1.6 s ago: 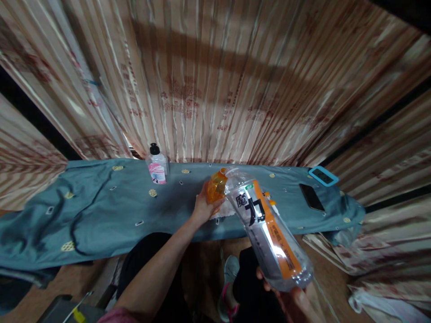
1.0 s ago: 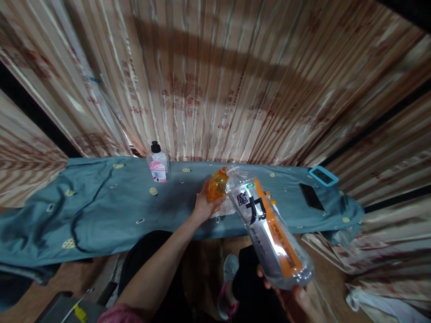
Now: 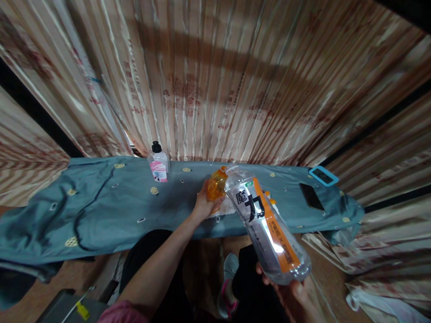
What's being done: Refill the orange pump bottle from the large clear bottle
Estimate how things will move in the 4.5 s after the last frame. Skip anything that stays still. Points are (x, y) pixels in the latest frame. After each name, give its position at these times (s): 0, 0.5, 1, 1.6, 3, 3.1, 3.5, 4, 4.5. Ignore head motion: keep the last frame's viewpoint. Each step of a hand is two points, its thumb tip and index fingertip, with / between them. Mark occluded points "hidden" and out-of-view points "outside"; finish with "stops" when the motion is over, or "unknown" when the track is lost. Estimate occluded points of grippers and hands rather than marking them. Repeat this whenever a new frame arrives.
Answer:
right hand: (295, 281)/(274, 258) (295, 280)/(273, 256) (294, 280)/(273, 255) (291, 280)/(272, 253) (293, 280)/(272, 250) stops

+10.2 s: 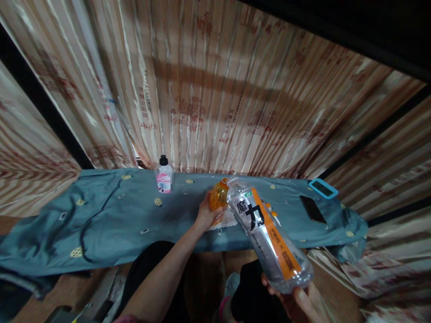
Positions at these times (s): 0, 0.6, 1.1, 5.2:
right hand: (297, 286)/(279, 268) (299, 290)/(280, 263) (295, 288)/(280, 266) (298, 294)/(280, 277)

